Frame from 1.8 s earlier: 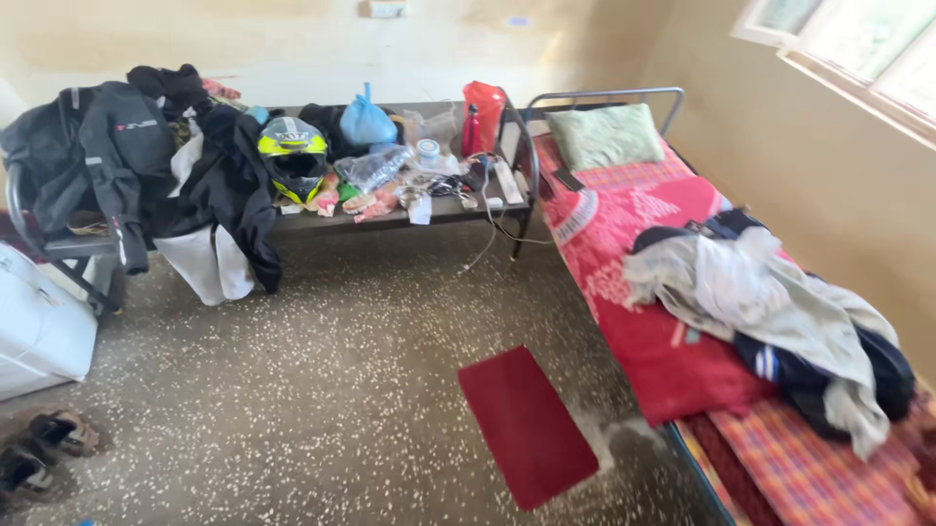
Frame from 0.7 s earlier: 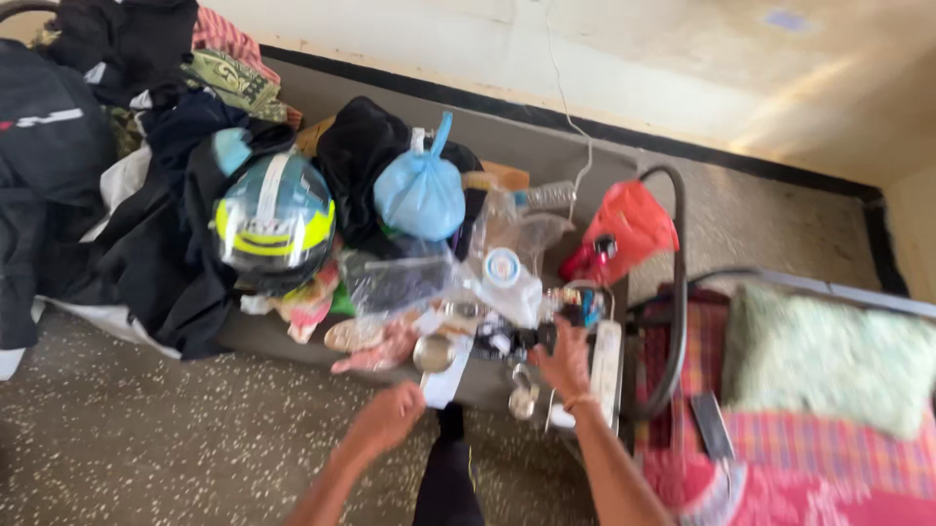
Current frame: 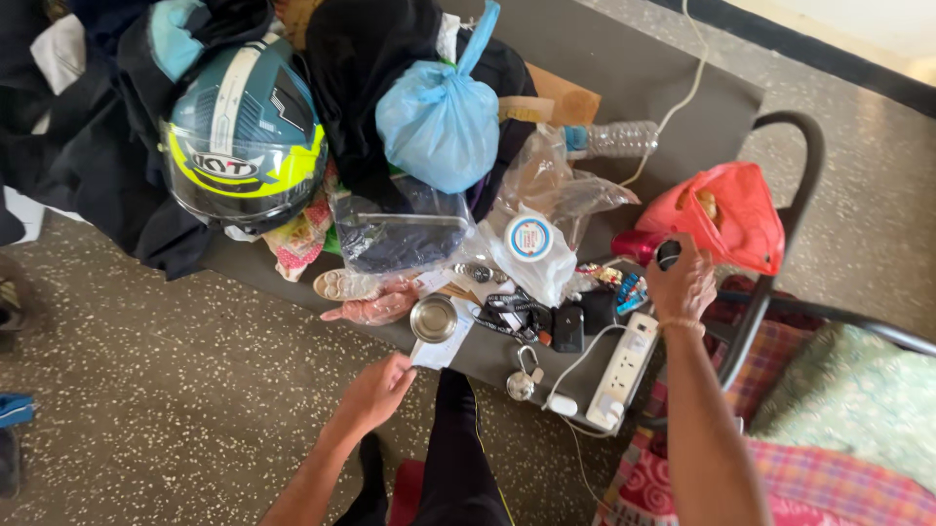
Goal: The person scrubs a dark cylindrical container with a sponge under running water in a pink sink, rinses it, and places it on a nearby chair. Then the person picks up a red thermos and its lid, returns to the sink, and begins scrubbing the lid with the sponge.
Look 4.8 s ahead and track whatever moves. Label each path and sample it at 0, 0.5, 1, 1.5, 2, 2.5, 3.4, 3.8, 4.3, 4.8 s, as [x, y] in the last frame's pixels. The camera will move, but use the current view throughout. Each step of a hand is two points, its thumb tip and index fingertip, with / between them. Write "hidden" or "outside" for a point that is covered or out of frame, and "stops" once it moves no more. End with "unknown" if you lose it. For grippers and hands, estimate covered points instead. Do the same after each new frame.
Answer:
red metal thermos bottle: [643, 248] [386, 367] [319, 428] [304, 442] [305, 428] outside outside outside outside outside
black thermos lid with loop: [670, 254] [419, 371] [319, 354] [281, 383] [285, 381] outside outside outside outside outside
small steel bowl: [434, 317] [433, 318] [431, 320] [429, 321] [459, 306] [409, 338] [101, 499] outside outside outside
left hand: [413, 375]/[406, 368] [432, 383]/[407, 329] [359, 461]/[302, 345] [341, 444]/[292, 384] [335, 423]/[288, 378] outside outside outside outside outside
right hand: [653, 263]/[668, 245] [404, 386]/[407, 339] [328, 360]/[347, 325] [426, 314]/[428, 300] [462, 306]/[476, 283] [404, 340]/[403, 323] [44, 522]/[67, 510] outside outside outside

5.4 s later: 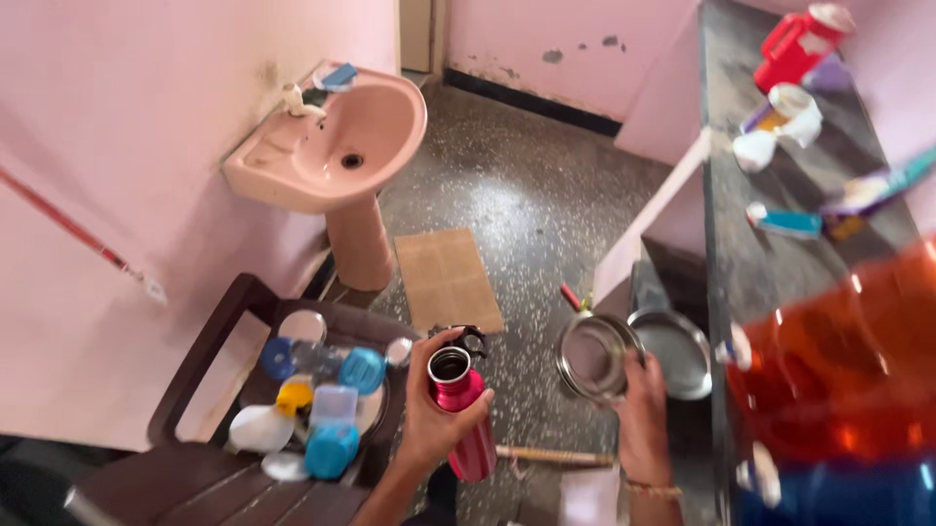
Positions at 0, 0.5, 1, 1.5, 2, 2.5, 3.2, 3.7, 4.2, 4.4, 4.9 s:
red metal thermos bottle: [462, 412] [471, 155] [367, 71] [246, 42] [235, 54] [237, 57] [233, 47] [229, 53] [224, 76] [226, 73] [235, 98]
black thermos lid with loop: [458, 339] [450, 133] [329, 70] [213, 44] [203, 59] [204, 67] [198, 66] [197, 72] [194, 77] [193, 74] [203, 100]
small steel bowl: [598, 355] [599, 211] [414, 83] [288, 106] [277, 88] stops
left hand: [489, 392]/[458, 331] [479, 163]/[449, 129] [366, 84]/[326, 64] [255, 56]/[214, 32] [247, 70]/[203, 48] [254, 69]/[197, 55] [259, 57]/[187, 70] [243, 67]/[186, 63] [235, 68]/[178, 71] [236, 65]/[178, 71] [232, 85]/[188, 103]
right hand: [634, 353]/[622, 346] [619, 220]/[616, 221] [427, 111]/[416, 108] [305, 137]/[305, 127] [303, 141]/[309, 126] [302, 112]/[297, 111] [309, 113]/[300, 108] [300, 106]/[284, 96] [263, 129]/[227, 97] [258, 127]/[225, 89] [254, 123]/[226, 93]

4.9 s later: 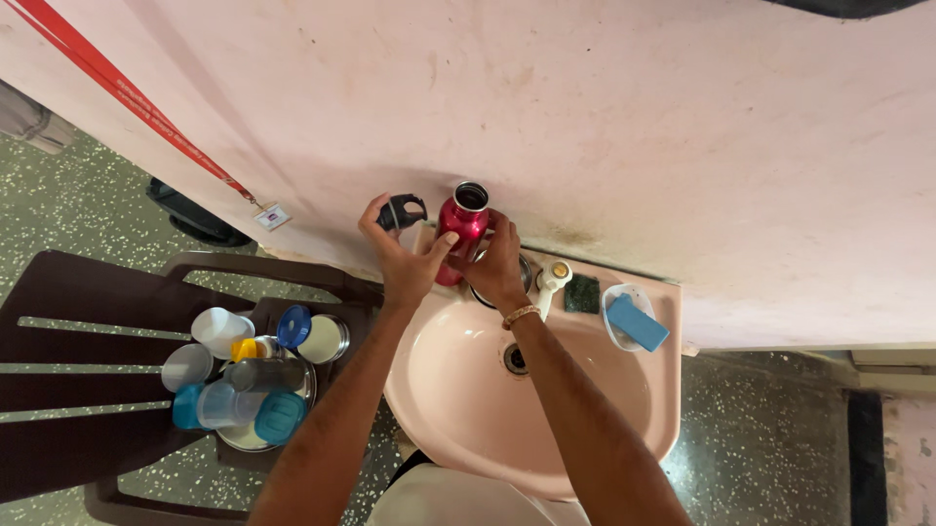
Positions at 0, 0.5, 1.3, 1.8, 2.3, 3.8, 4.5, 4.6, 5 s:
black thermos lid with loop: [401, 212] [434, 325] [514, 336] [522, 338] [519, 335] [494, 338] [506, 334] stops
dark green scrub sponge: [582, 294] [580, 293] [577, 291] [638, 324] [616, 320] [553, 349] [615, 327] [622, 312] [637, 305]
left hand: [451, 233]/[388, 198] [451, 335]/[421, 302] [521, 334]/[521, 332] [519, 328]/[521, 329] [517, 325]/[516, 325] [508, 339]/[496, 330] [519, 337]/[508, 324] stops
right hand: [448, 258]/[486, 209] [552, 267]/[573, 257] [582, 319]/[582, 287] [640, 332]/[640, 317] [621, 324]/[623, 308] [568, 354]/[558, 341] [629, 340]/[623, 324] [635, 323]/[631, 305] [643, 313]/[641, 296]

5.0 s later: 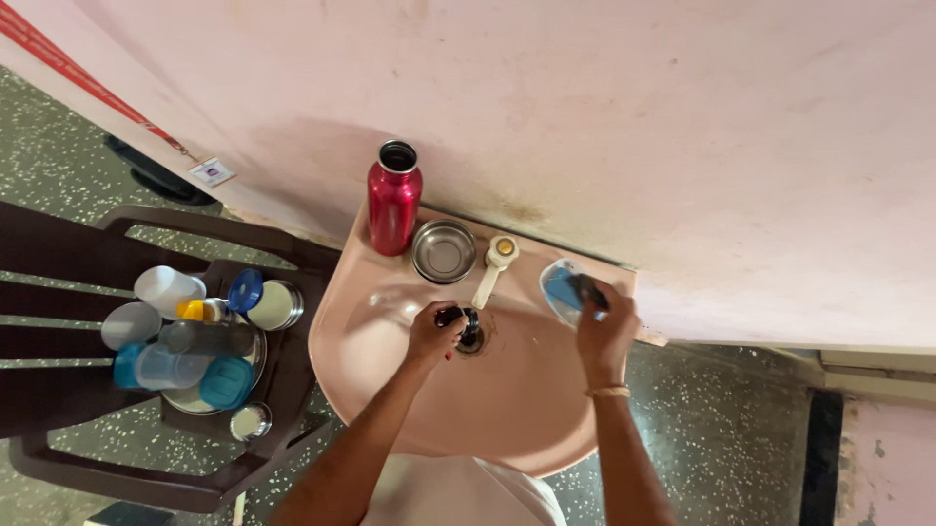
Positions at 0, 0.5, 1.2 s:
dark green scrub sponge: [588, 291] [548, 292] [562, 293]
right hand: [589, 299]/[588, 282] [559, 302]/[557, 284] [561, 297]/[565, 284]

